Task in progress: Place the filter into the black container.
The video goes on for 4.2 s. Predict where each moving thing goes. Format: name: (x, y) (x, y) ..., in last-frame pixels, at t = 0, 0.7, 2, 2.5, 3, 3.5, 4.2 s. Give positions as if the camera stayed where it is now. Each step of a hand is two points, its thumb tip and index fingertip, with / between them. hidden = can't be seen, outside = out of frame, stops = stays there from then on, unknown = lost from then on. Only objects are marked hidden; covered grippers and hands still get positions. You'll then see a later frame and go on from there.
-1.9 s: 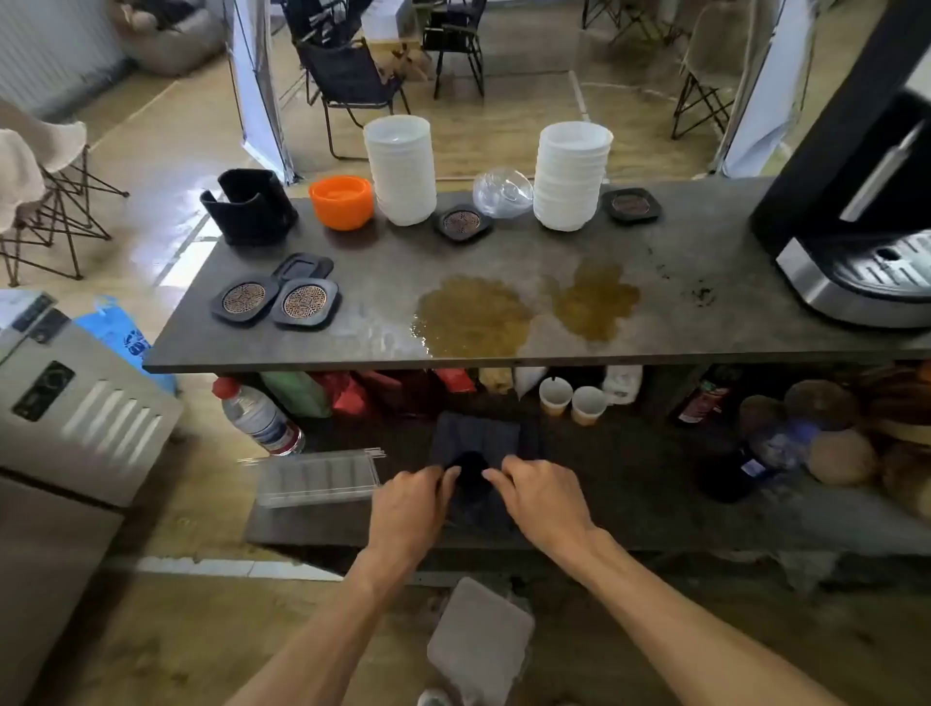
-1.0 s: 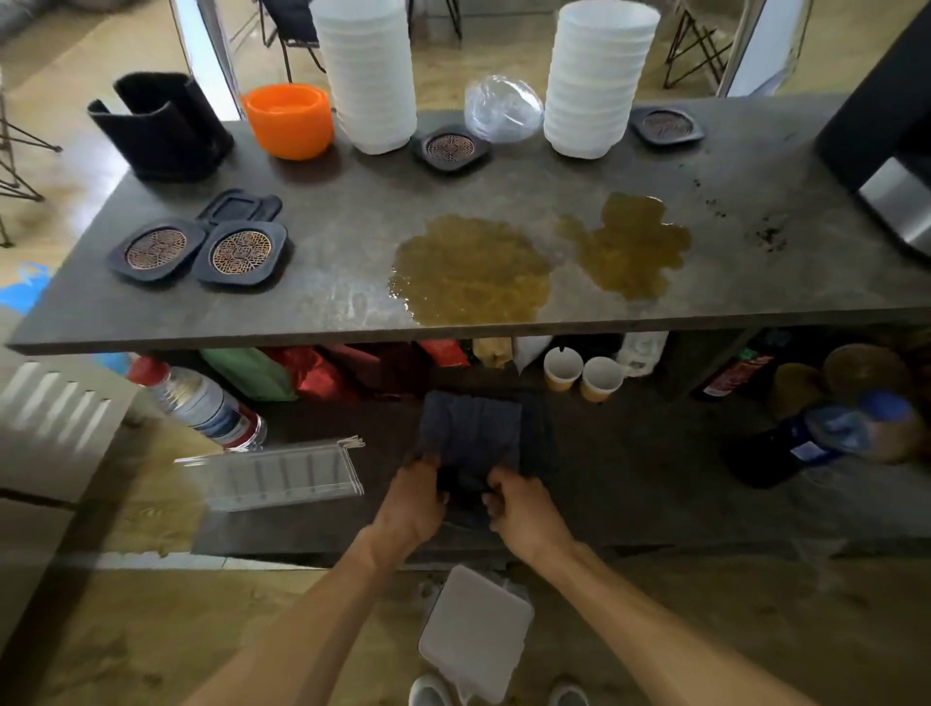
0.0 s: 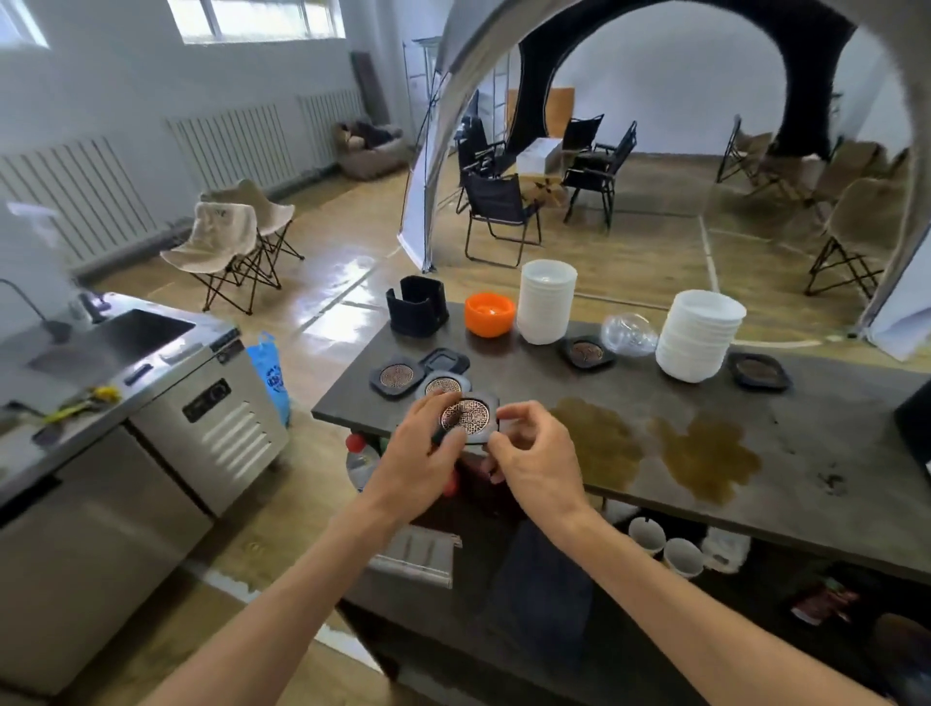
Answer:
black square filter with copper mesh: (467, 416) (414, 282) hidden hidden hidden hidden hidden
black square filter with copper mesh: (442, 386) (442, 386) (442, 386) (441, 398) (398, 376) (397, 309) (409, 292)
left hand: (461, 427)/(459, 388) (391, 268)/(383, 286) (388, 338)/(382, 343) (409, 376)/(392, 369) (383, 358)/(382, 365) (378, 299)/(377, 304) (391, 287)/(389, 292)
right hand: (489, 436)/(493, 416) (434, 281)/(440, 293) (434, 351)/(441, 354) (433, 391)/(459, 380) (430, 380)/(425, 380) (411, 305)/(413, 309) (429, 289)/(433, 292)

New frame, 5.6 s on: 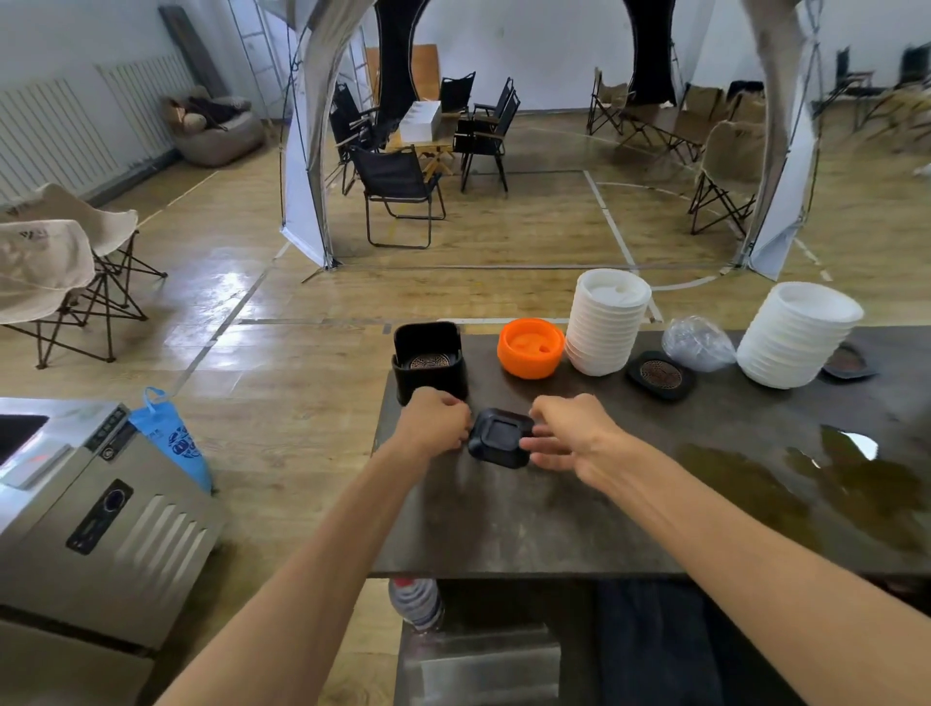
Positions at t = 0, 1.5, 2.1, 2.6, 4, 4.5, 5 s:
black square filter with copper mesh: (500, 437) (422, 325) (428, 350) (433, 361) (433, 361) hidden hidden
black square filter with copper mesh: (660, 376) (660, 376) (660, 376) (660, 376) (623, 395) (482, 343) (430, 346)
left hand: (462, 417)/(474, 423) (387, 331)/(395, 338) (396, 349)/(402, 361) (400, 344)/(394, 358) (596, 404)/(595, 385) (449, 336)/(459, 351) (399, 346)/(401, 364)
right hand: (534, 417)/(534, 418) (454, 325)/(449, 343) (457, 346)/(463, 345) (463, 338)/(471, 350) (645, 395)/(642, 408) (509, 341)/(505, 352) (452, 339)/(466, 340)

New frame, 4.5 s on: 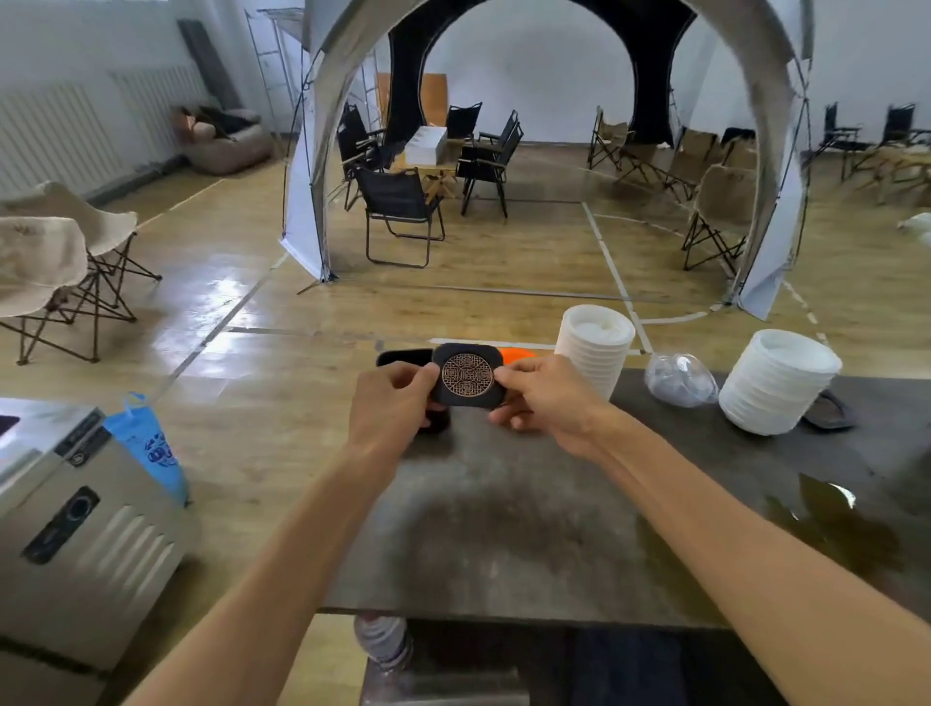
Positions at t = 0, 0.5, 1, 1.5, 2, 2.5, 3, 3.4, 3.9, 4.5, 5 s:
black square filter with copper mesh: (467, 374) (415, 372) (413, 384) (415, 384) (415, 384) (415, 384) (415, 384) (415, 384) (415, 384) (415, 384) hidden
black square filter with copper mesh: (825, 412) (825, 412) (825, 412) (825, 412) (825, 412) (808, 407) (853, 417) outside (564, 345) (415, 358) (415, 368)
left hand: (433, 365)/(442, 381) (384, 371)/(384, 389) (393, 379)/(376, 390) (549, 371)/(549, 375) (834, 442)/(843, 453) (906, 456)/(864, 428) (918, 472)/(866, 435) outside (546, 354)/(552, 373) (377, 362)/(383, 385) (381, 370)/(387, 388)
right hand: (494, 373)/(489, 384) (438, 366)/(452, 368) (438, 378)/(450, 365) (593, 388)/(589, 396) (872, 436)/(864, 448) (838, 400)/(837, 404) (869, 420)/(860, 423) outside (605, 352)/(600, 359) (445, 357)/(459, 362) (444, 369)/(445, 379)

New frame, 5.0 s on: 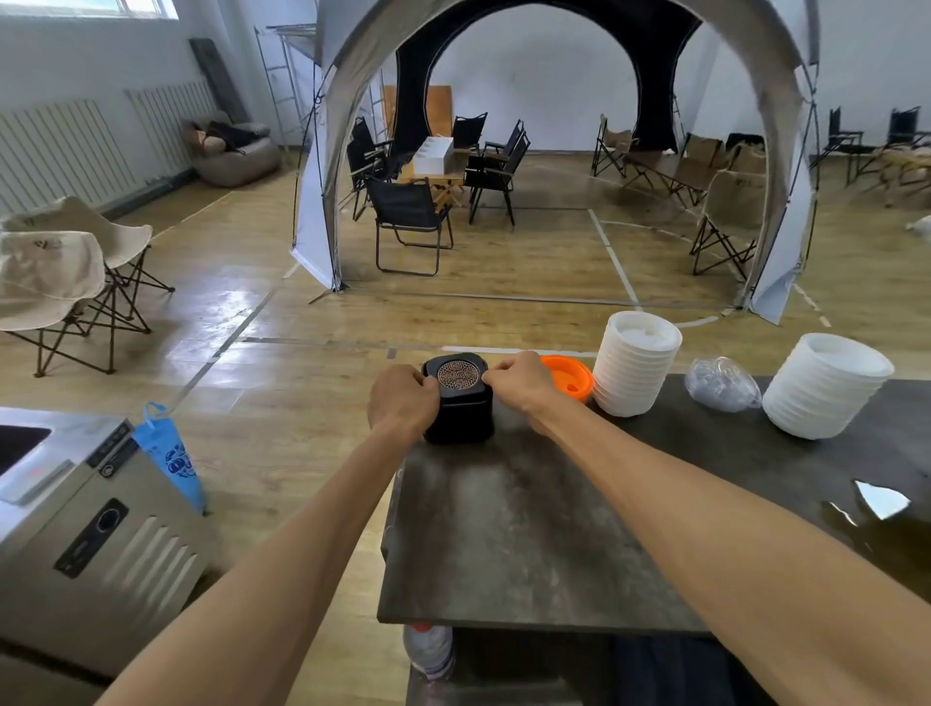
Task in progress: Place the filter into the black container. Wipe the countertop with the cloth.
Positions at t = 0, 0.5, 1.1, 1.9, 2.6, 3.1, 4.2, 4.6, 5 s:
blue-gray cloth: (673, 671) (673, 671) (673, 671) (673, 671) (673, 671) (673, 671) outside outside outside
left hand: (428, 378)/(433, 396) (424, 391)/(429, 396) (442, 405)/(445, 388) (522, 369)/(524, 348) (825, 524)/(829, 512) outside outside outside/(682, 705) outside/(677, 702)
right hand: (488, 377)/(488, 387) (487, 383)/(488, 398) (464, 419)/(471, 375) (558, 384)/(554, 355) (864, 516)/(844, 508) outside outside/(751, 682) outside outside/(774, 705)

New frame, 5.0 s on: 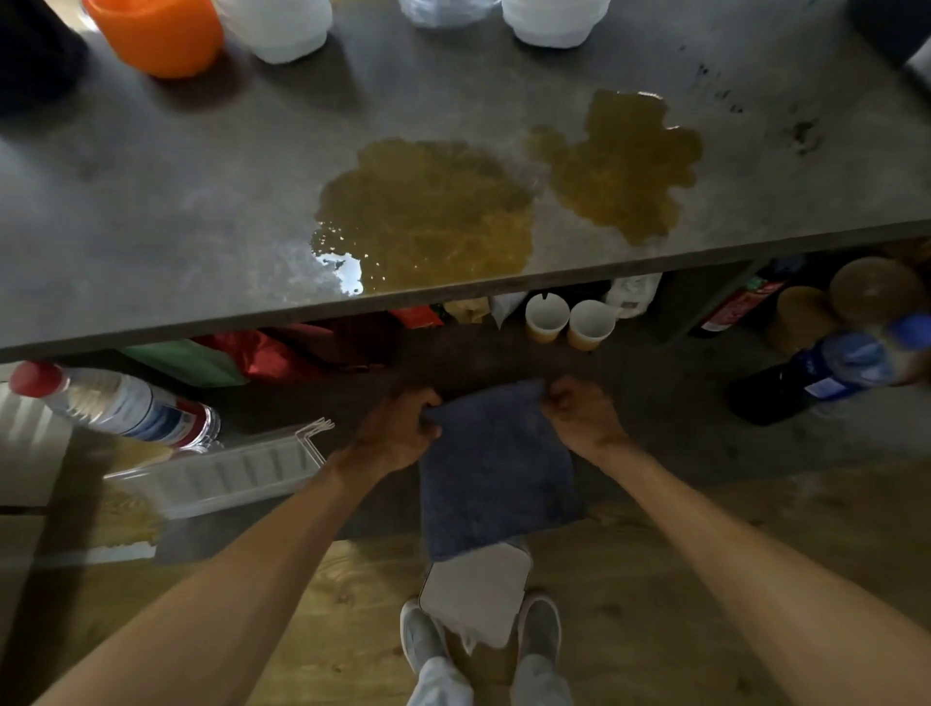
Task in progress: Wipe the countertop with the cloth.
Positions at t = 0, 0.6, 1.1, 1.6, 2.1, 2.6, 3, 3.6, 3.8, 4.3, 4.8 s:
blue-gray cloth: (495, 466) (494, 470) (483, 471) (482, 469) (478, 460) (368, 216) (369, 228) (422, 225) (417, 228) (304, 255) (310, 249)
left hand: (441, 429)/(443, 413) (459, 427)/(445, 379) (426, 427)/(412, 402) (431, 486)/(424, 476) (352, 513)/(335, 499) (245, 194)/(177, 106) (349, 176)/(334, 104) (446, 170)/(421, 90) (430, 172)/(410, 95) (271, 224)/(255, 132) (307, 347)/(258, 205)
right hand: (543, 398)/(544, 398) (526, 438)/(532, 441) (531, 454)/(541, 457) (531, 465)/(530, 464) (570, 511)/(591, 416) (434, 133)/(462, 77) (388, 174)/(403, 104) (461, 166)/(464, 96) (447, 158)/(456, 100) (300, 209)/(321, 130) (306, 338)/(292, 183)

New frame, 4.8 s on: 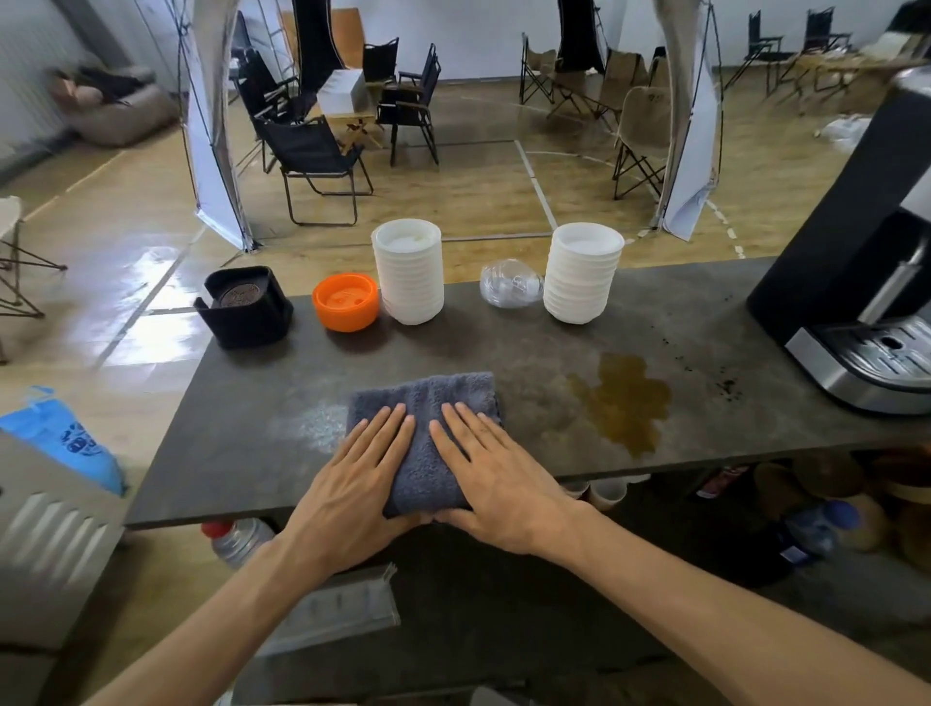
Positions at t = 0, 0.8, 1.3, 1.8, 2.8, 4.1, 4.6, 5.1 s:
blue-gray cloth: (423, 443) (590, 366) (609, 363) (612, 377) (604, 401) (466, 387) (564, 411) (579, 444)
left hand: (434, 515)/(405, 422) (531, 396)/(553, 347) (591, 398)/(589, 346) (609, 397)/(608, 360) (619, 406)/(603, 368) (475, 372)/(466, 344) (573, 404)/(566, 365) (590, 492)/(552, 393)
right hand: (434, 509)/(434, 416) (648, 393)/(599, 343) (646, 398)/(617, 345) (629, 413)/(621, 361) (627, 400)/(614, 365) (478, 375)/(475, 346) (587, 404)/(572, 372) (600, 488)/(599, 393)

